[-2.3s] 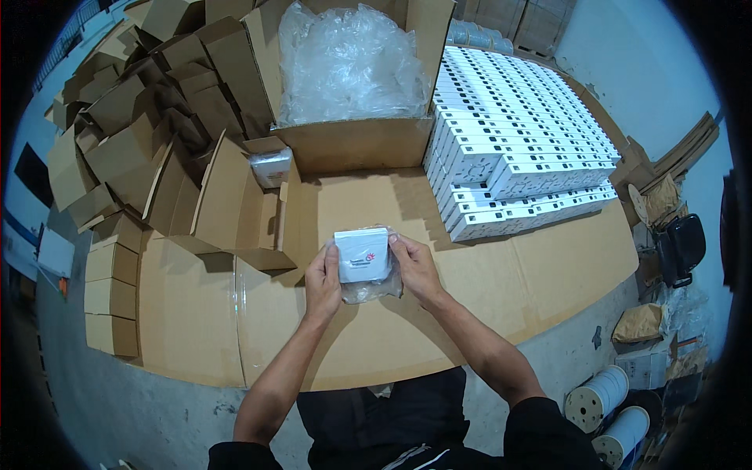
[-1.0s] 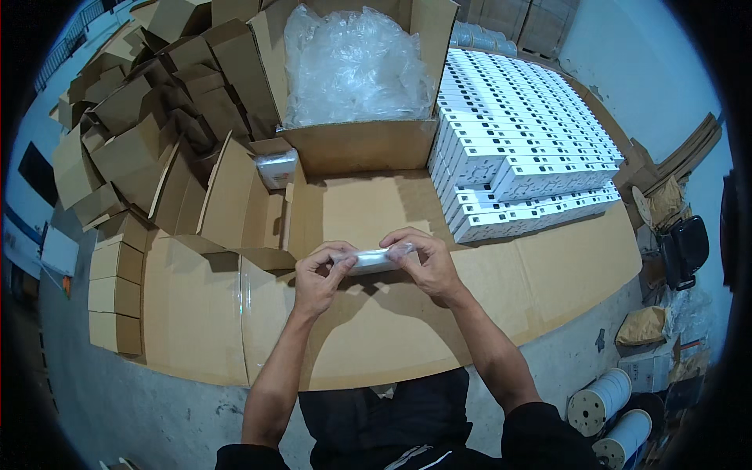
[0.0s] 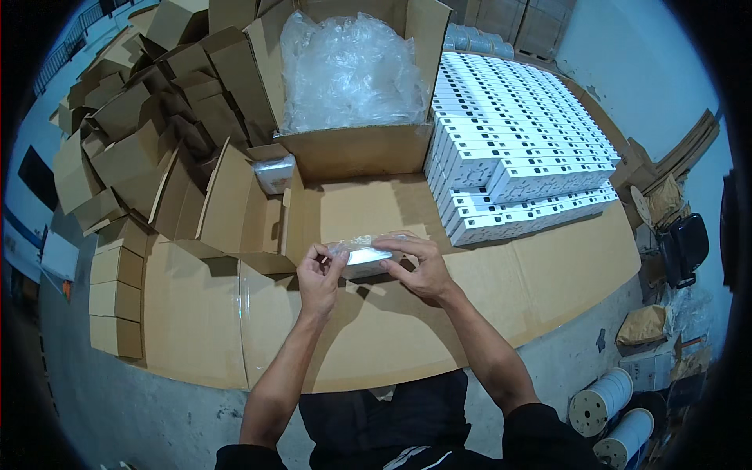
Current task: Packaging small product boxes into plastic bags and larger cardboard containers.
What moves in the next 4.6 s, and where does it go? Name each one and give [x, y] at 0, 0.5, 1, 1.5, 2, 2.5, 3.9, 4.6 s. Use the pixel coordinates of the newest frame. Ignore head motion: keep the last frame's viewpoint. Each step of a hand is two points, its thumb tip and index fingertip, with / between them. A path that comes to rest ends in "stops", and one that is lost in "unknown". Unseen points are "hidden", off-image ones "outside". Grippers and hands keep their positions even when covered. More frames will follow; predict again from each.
white product box in clear plastic bag: [367, 261] [371, 260] [370, 259] [370, 261] [375, 256] [323, 169] [273, 175] [278, 182]
left hand: [345, 252]/[335, 257] [351, 266]/[344, 259] [359, 270]/[354, 248] [355, 262]/[352, 248] [356, 260]/[357, 246] [361, 287]/[358, 266] [363, 287]/[350, 262] [364, 288]/[350, 261]
right hand: [387, 265]/[377, 247] [386, 263]/[380, 244] [389, 262]/[383, 243] [393, 258]/[385, 243] [394, 248]/[390, 242] [352, 177]/[346, 169] [297, 174]/[291, 162] [299, 176]/[300, 171]

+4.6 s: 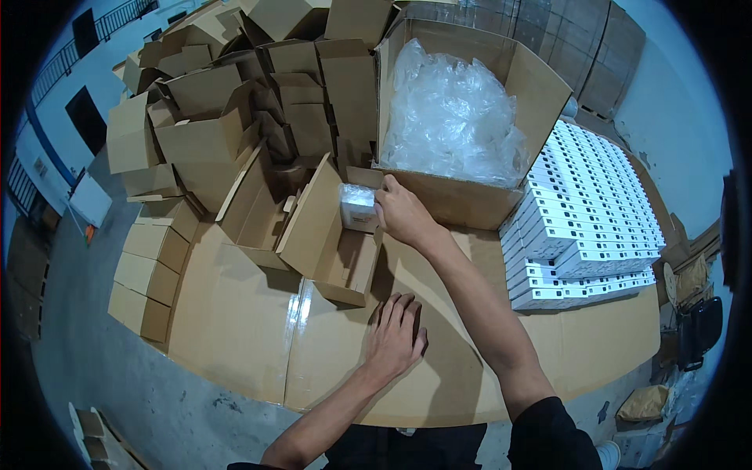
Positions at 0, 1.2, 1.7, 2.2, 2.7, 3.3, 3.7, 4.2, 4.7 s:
small white box with red logo: hidden [670, 258] [660, 248] [665, 262] [624, 315] [445, 301] [468, 280] [466, 291] [467, 292]
left hand: [422, 331]/[416, 304] [418, 323]/[406, 296] [411, 323]/[396, 297] [404, 323]/[393, 299] [404, 321]/[410, 299] [402, 292]/[413, 280] [437, 290]/[433, 261] [435, 299]/[435, 278] [426, 299]/[429, 274]
right hand: [381, 209]/[382, 204] [662, 262]/[666, 244] [652, 256]/[656, 243] [658, 270]/[662, 261] [605, 321]/[613, 307] [450, 316]/[451, 297] [469, 294]/[481, 277] [467, 303]/[477, 279] [471, 316]/[481, 288]

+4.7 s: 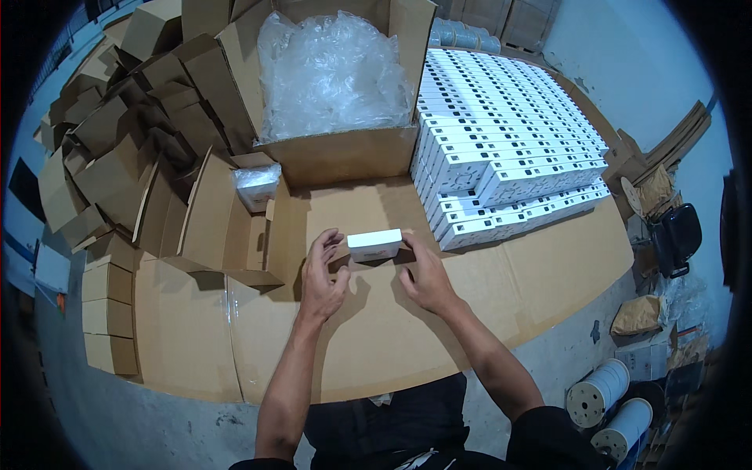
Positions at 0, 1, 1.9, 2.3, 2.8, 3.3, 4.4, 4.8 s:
clear plastic bag: hidden hidden [381, 295] [378, 311] [371, 300] [371, 309] [368, 317] [368, 307]
left hand: [345, 264]/[340, 237] [344, 31]/[346, 27] [351, 285]/[349, 277] [352, 291]/[352, 293] [361, 309]/[360, 304] [347, 299]/[351, 302] [325, 291]/[336, 295] [371, 320]/[350, 288]
right hand: [402, 269]/[404, 239] [404, 285]/[404, 257] [432, 267]/[416, 264] [387, 302]/[393, 300] [393, 292]/[387, 294] [390, 296]/[384, 294] [395, 280]/[384, 295] [400, 282]/[399, 269]

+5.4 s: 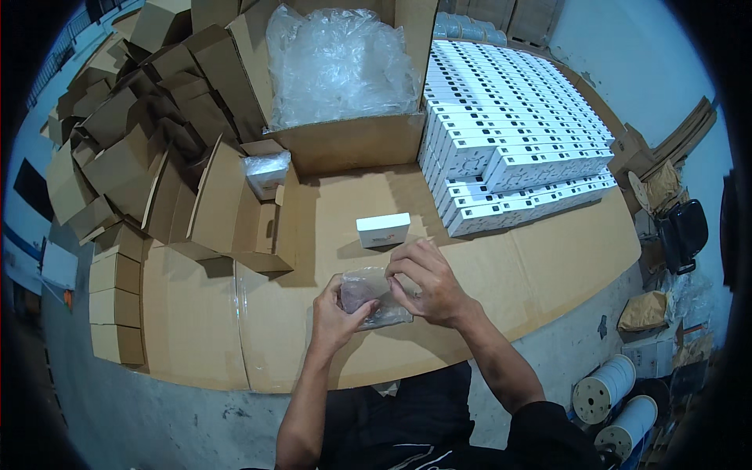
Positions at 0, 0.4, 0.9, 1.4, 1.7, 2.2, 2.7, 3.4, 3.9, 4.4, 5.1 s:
small white box with red logo: [383, 230] [383, 230] [383, 230] [383, 230] [383, 230] [383, 230] [383, 230] [383, 228] [391, 203] [382, 227] [379, 251]
clear plastic bag: [376, 297] [378, 298] [381, 306] [374, 291] [372, 291] stops
left hand: [374, 303]/[358, 282] [375, 305]/[362, 289] [385, 320]/[366, 292] [380, 312]/[360, 281] [378, 310]/[357, 279] [375, 308]/[356, 281] [376, 304]/[351, 280] [374, 300]/[348, 276] stops
right hand: [394, 282]/[393, 275] [392, 286]/[389, 278] [387, 297]/[374, 287] [425, 227]/[418, 209] [419, 238]/[416, 212] [395, 292]/[388, 270] [398, 286]/[394, 271] [405, 234]/[400, 215] [415, 220]/[424, 214] [412, 232]/[420, 226] [404, 242]/[409, 234]

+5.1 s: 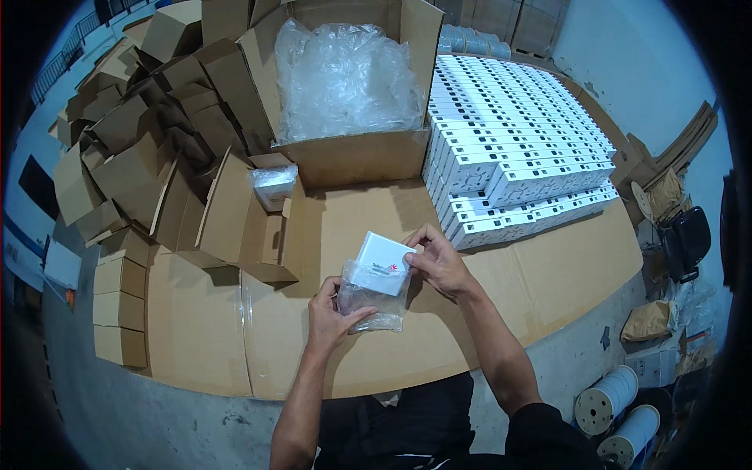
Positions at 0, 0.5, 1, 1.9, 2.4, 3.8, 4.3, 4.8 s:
small white box with red logo: [382, 264] [376, 269] [363, 261] [367, 263] [371, 271] [368, 272] [369, 268] [370, 266]
clear plastic bag: [372, 298] [376, 293] [370, 284] [367, 259] [371, 271] stops
left hand: [375, 308]/[352, 285] [356, 271]/[360, 268] [332, 258]/[346, 256] [346, 258]/[348, 246] [353, 269]/[354, 266] [338, 262]/[332, 261] [358, 276]/[352, 257] [356, 277]/[349, 261]
right hand: [406, 255]/[412, 248] [396, 254]/[399, 242] [391, 254]/[390, 254] [397, 253]/[394, 242] [389, 266]/[387, 265] [391, 273]/[385, 256] [389, 266]/[384, 252] [389, 263]/[385, 253]

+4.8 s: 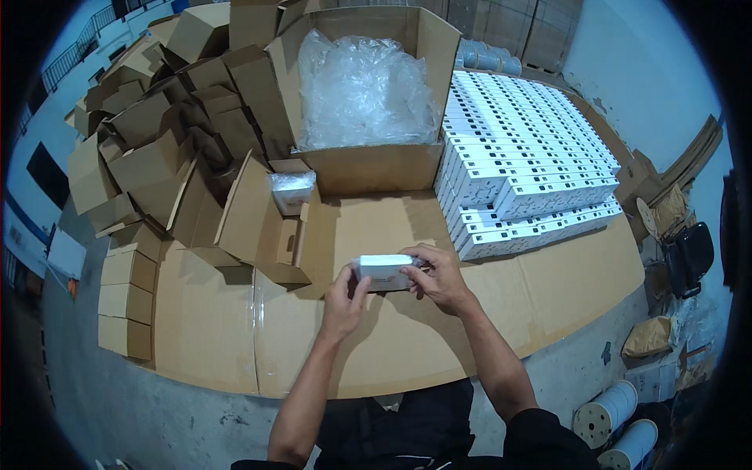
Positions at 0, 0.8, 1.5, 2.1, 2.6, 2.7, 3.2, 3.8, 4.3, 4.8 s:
small white box with red logo: [385, 271] [306, 173] [286, 191] [291, 198] [291, 188] stops
clear plastic bag: [384, 271] [306, 173] [286, 191] [291, 197] [291, 188] stops
small white product box: hidden hidden hidden hidden hidden hidden hidden [609, 171] [609, 173] [613, 187]
right hand: [403, 269]/[399, 261] [336, 179]/[331, 169] [314, 192]/[298, 183] [313, 200]/[307, 194] [431, 203]/[425, 163] [477, 194]/[479, 155] [600, 167]/[603, 150] [609, 182]/[613, 168] [611, 183]/[613, 165] [618, 196]/[620, 185]

